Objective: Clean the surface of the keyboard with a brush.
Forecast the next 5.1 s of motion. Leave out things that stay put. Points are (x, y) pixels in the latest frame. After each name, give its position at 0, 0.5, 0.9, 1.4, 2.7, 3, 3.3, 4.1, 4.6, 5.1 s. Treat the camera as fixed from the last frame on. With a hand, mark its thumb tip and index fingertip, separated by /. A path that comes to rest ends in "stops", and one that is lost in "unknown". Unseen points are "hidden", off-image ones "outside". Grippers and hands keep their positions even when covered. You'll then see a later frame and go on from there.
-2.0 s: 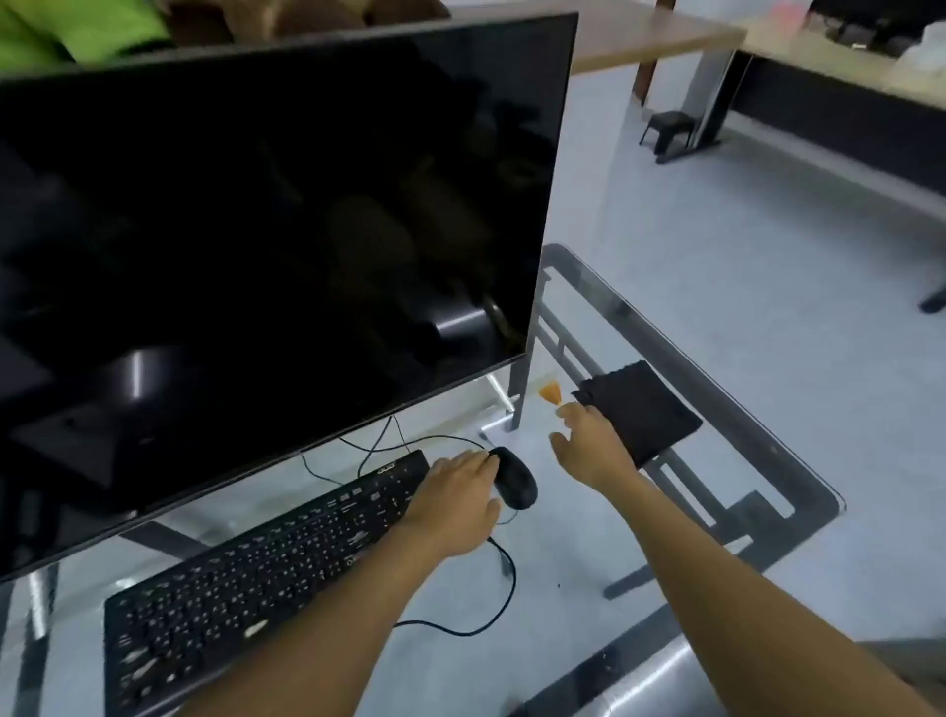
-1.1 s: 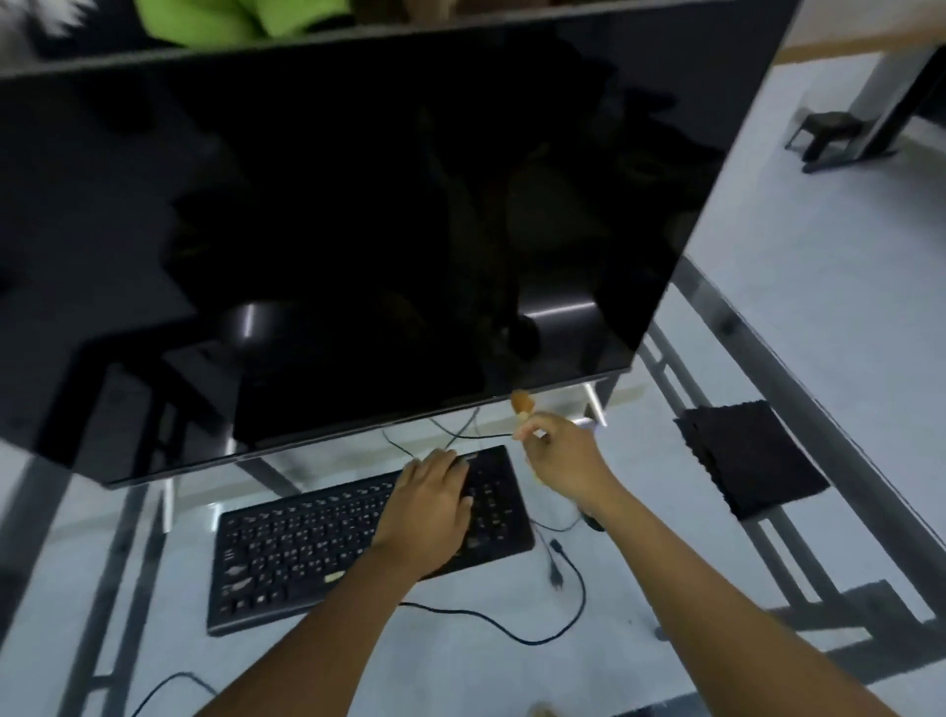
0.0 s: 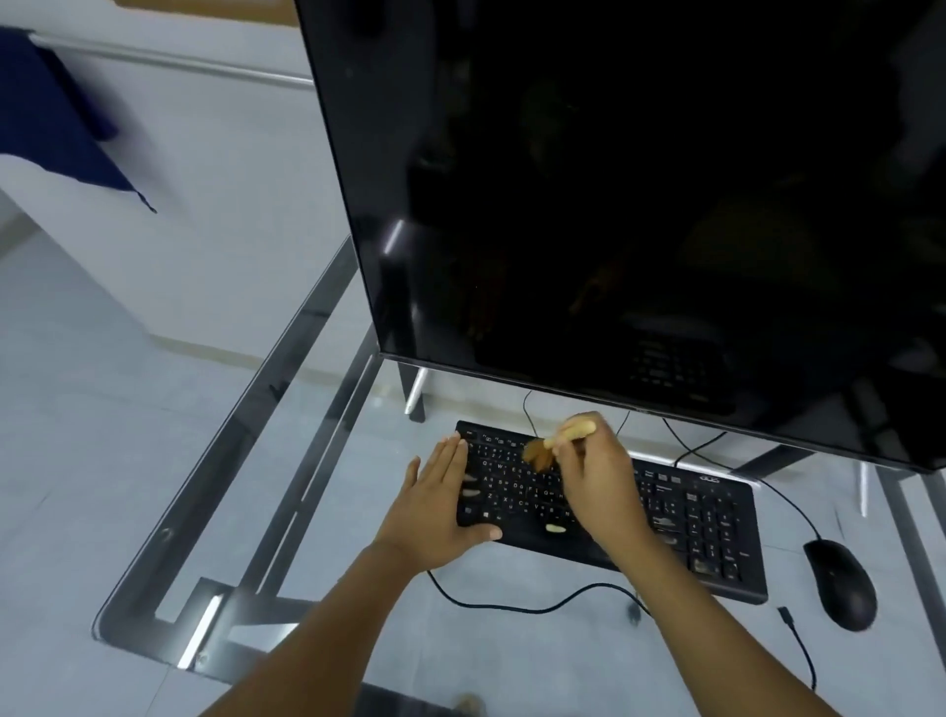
small brush with yellow handle and orange bristles: (560, 439) (508, 431) (524, 412) (535, 431) (566, 465) (583, 461) (601, 447) (640, 446) (643, 468) (638, 508)
left hand: (501, 525)/(461, 435) (481, 524)/(449, 444) (480, 519)/(449, 442) (472, 516)/(445, 449) (490, 530)/(451, 445) (506, 526)/(463, 432) (532, 523)/(501, 424) (560, 546)/(535, 444) (576, 544)/(541, 449) (574, 556)/(542, 461)
right hand: (562, 437)/(559, 437) (513, 422)/(512, 426) (524, 410)/(525, 410) (538, 432)/(539, 431) (565, 463)/(566, 460) (583, 464)/(583, 458) (603, 448)/(605, 444) (638, 447)/(638, 441) (649, 467)/(645, 462) (650, 496)/(645, 493)

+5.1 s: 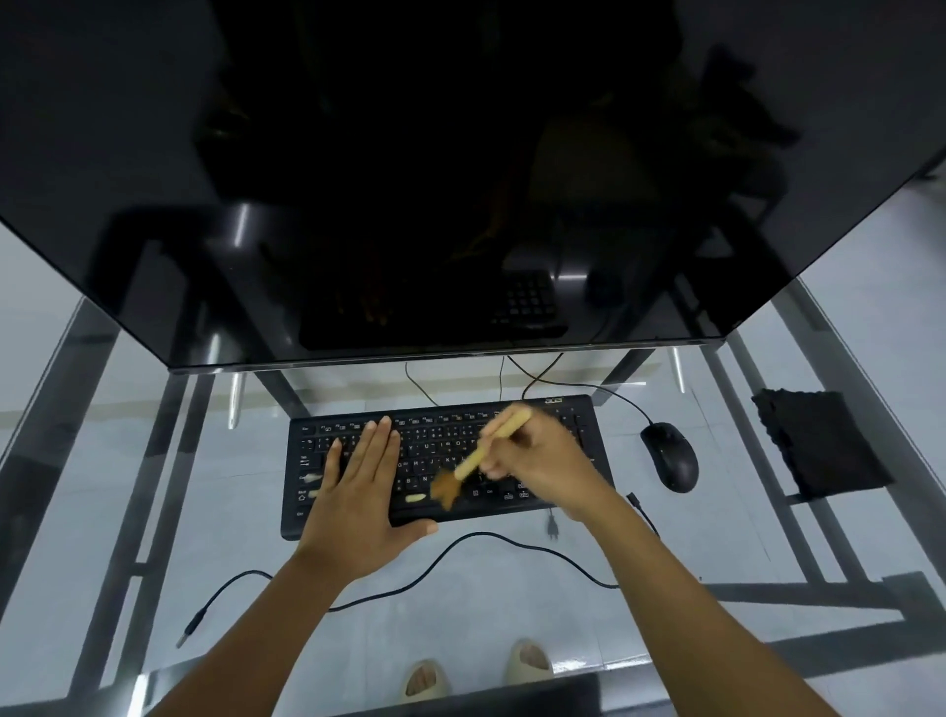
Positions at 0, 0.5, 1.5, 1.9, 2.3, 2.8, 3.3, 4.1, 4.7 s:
small brush with yellow handle and orange bristles: (482, 454) (529, 417) (589, 394) (589, 410) (624, 395) (626, 407) (623, 425) (572, 403) (540, 386)
left hand: (440, 518)/(394, 433) (470, 505)/(426, 422) (516, 492)/(476, 413) (515, 498)/(478, 416) (519, 500)/(482, 411) (518, 502)/(482, 413) (516, 502)/(482, 411) (515, 501)/(482, 411) (460, 494)/(422, 409)
right hand: (492, 438)/(486, 436) (537, 410)/(534, 408) (597, 391)/(592, 387) (604, 400)/(602, 398) (630, 389)/(630, 386) (632, 393)/(633, 395) (632, 415)/(629, 417) (580, 395)/(575, 394) (543, 387)/(536, 383)

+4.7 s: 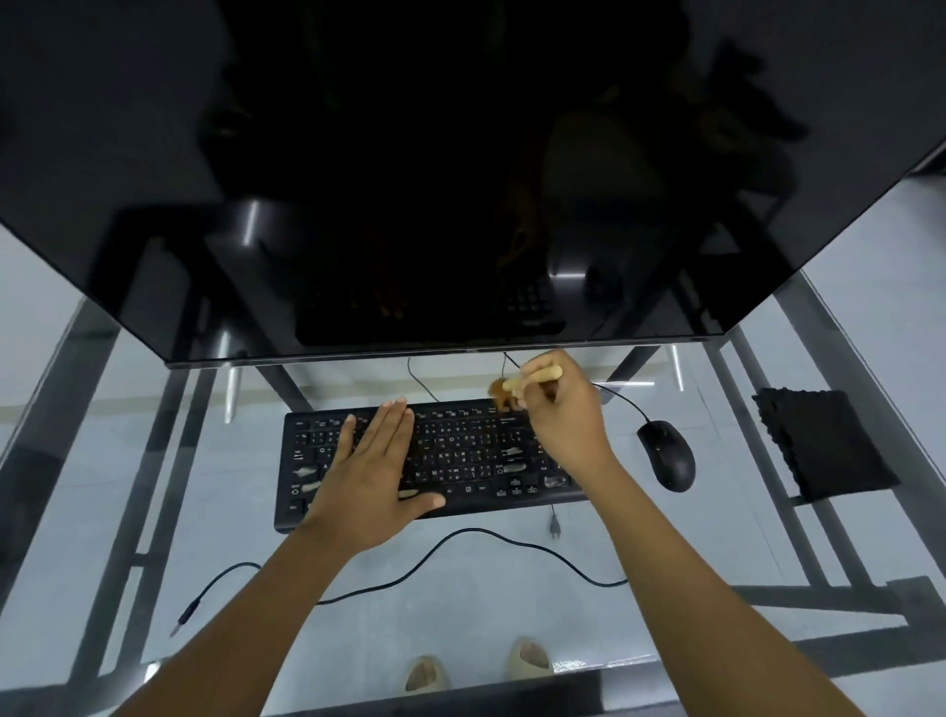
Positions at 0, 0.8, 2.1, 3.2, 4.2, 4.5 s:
small brush with yellow handle and orange bristles: (525, 381) (439, 404) (296, 490) (290, 423) (314, 408) (331, 415)
left hand: (444, 490)/(408, 404) (389, 534)/(362, 474) (341, 517)/(257, 445) (338, 519)/(262, 455) (339, 517)/(271, 461) (339, 517)/(273, 463)
right hand: (528, 382)/(520, 378) (437, 393)/(437, 394) (283, 478)/(299, 478) (292, 404)/(292, 404) (320, 393)/(319, 391) (334, 390)/(338, 388)

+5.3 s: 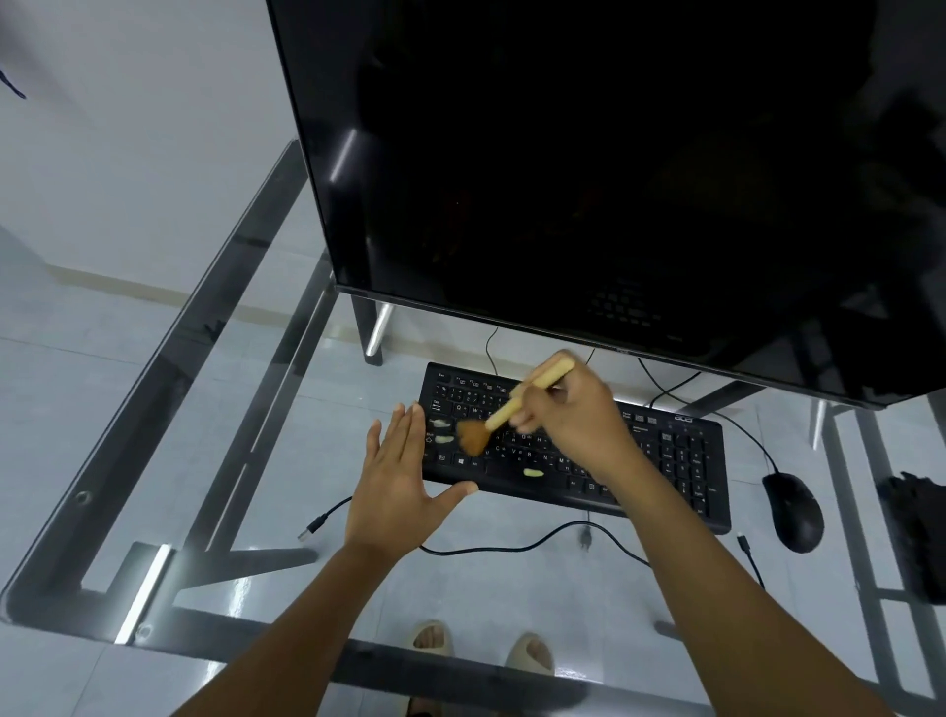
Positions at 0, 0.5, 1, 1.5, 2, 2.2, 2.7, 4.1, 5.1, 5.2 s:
small brush with yellow handle and orange bristles: (516, 404) (548, 389) (556, 397) (564, 401) (592, 389) (620, 380) (651, 404) (741, 416) (765, 459) (788, 449)
left hand: (475, 478)/(418, 409) (475, 479)/(420, 409) (475, 482)/(420, 409) (479, 481)/(418, 403) (506, 468)/(453, 381) (551, 472)/(506, 377) (565, 501)/(524, 393) (643, 506)/(612, 399) (645, 514)/(623, 409) (653, 514)/(629, 409)
right hand: (524, 387)/(527, 387) (550, 377)/(552, 378) (562, 386)/(559, 388) (576, 387)/(578, 387) (604, 376)/(604, 375) (625, 371)/(626, 366) (660, 403)/(656, 402) (748, 418)/(745, 411) (779, 445)/(779, 446) (799, 443)/(797, 442)

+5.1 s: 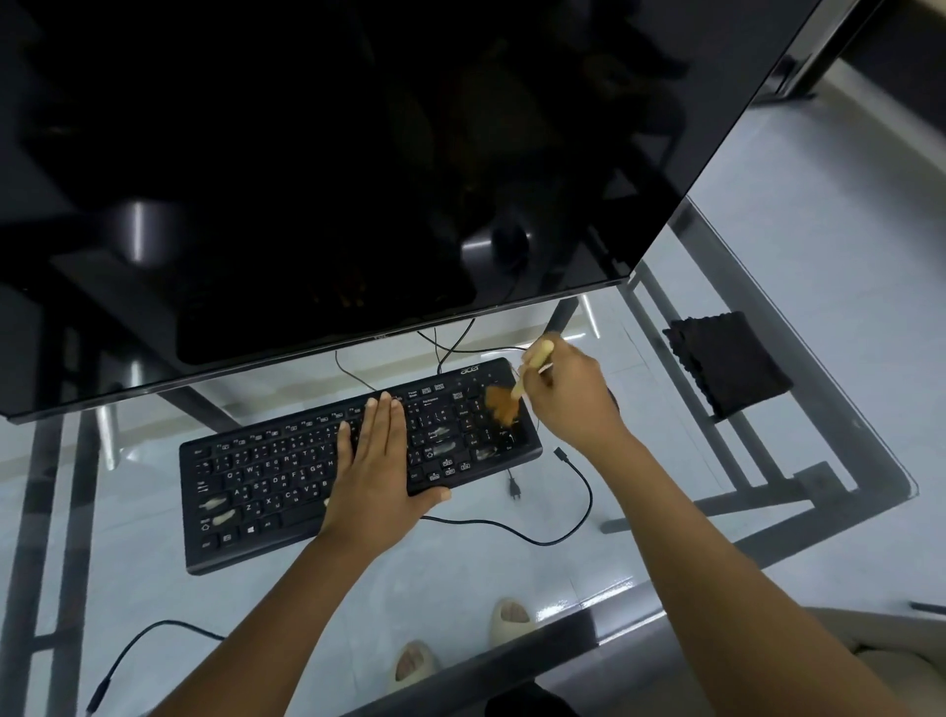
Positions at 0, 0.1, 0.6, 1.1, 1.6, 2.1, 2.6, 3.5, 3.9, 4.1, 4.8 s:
small brush with yellow handle and orange bristles: (523, 380) (535, 363) (547, 359) (454, 351) (383, 417) (335, 405) (272, 442) (242, 454) (186, 418) (203, 399) (292, 444)
left hand: (453, 481)/(393, 394) (458, 477)/(398, 391) (458, 478)/(400, 396) (407, 496)/(338, 420) (375, 505)/(304, 434) (339, 510)/(247, 448) (285, 542)/(162, 494) (275, 538)/(162, 494) (271, 535)/(163, 490) (277, 530)/(165, 488) (321, 503)/(227, 432)
right hand: (528, 362)/(529, 362) (540, 353)/(538, 353) (549, 351)/(549, 351) (463, 340)/(458, 346) (389, 396)/(387, 398) (343, 385)/(347, 390) (281, 417)/(285, 420) (245, 424)/(254, 424) (198, 395)/(206, 395) (218, 382)/(212, 387) (303, 412)/(306, 416)

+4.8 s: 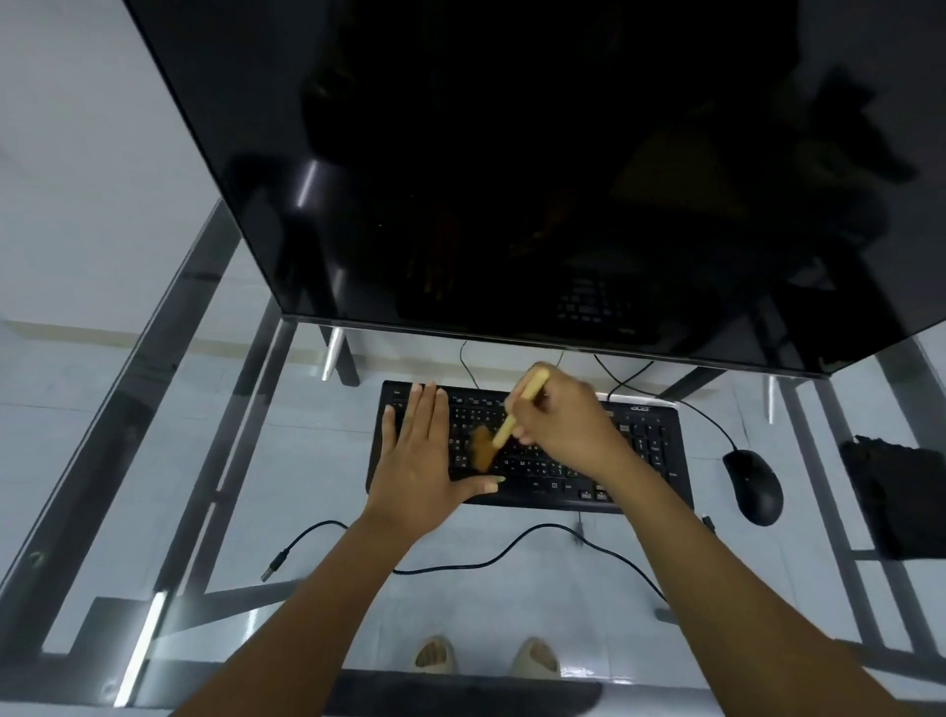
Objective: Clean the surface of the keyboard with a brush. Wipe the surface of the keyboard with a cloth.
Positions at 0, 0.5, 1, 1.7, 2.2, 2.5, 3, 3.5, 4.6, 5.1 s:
small brush with yellow handle and orange bristles: (511, 418) (583, 403) (608, 407) (674, 410) (868, 481) (833, 486) (837, 502) stops
black cleaning cloth: (902, 497) (902, 497) (902, 497) (902, 497) (902, 497) (902, 497) (876, 494) (881, 507) (491, 457) (458, 471)
left hand: (499, 478)/(439, 385) (536, 491)/(487, 398) (543, 494)/(492, 404) (561, 492)/(505, 406) (746, 493)/(696, 414) (851, 509)/(796, 430) (912, 482)/(881, 424) (907, 478)/(889, 462) (459, 439)/(449, 426) (430, 500)/(409, 381)
right hand: (517, 394)/(518, 398) (590, 390)/(589, 395) (612, 396)/(615, 399) (675, 411)/(683, 410) (884, 492)/(890, 509) (835, 507)/(848, 508) outside outside (531, 438)/(522, 405) (454, 460)/(457, 435)

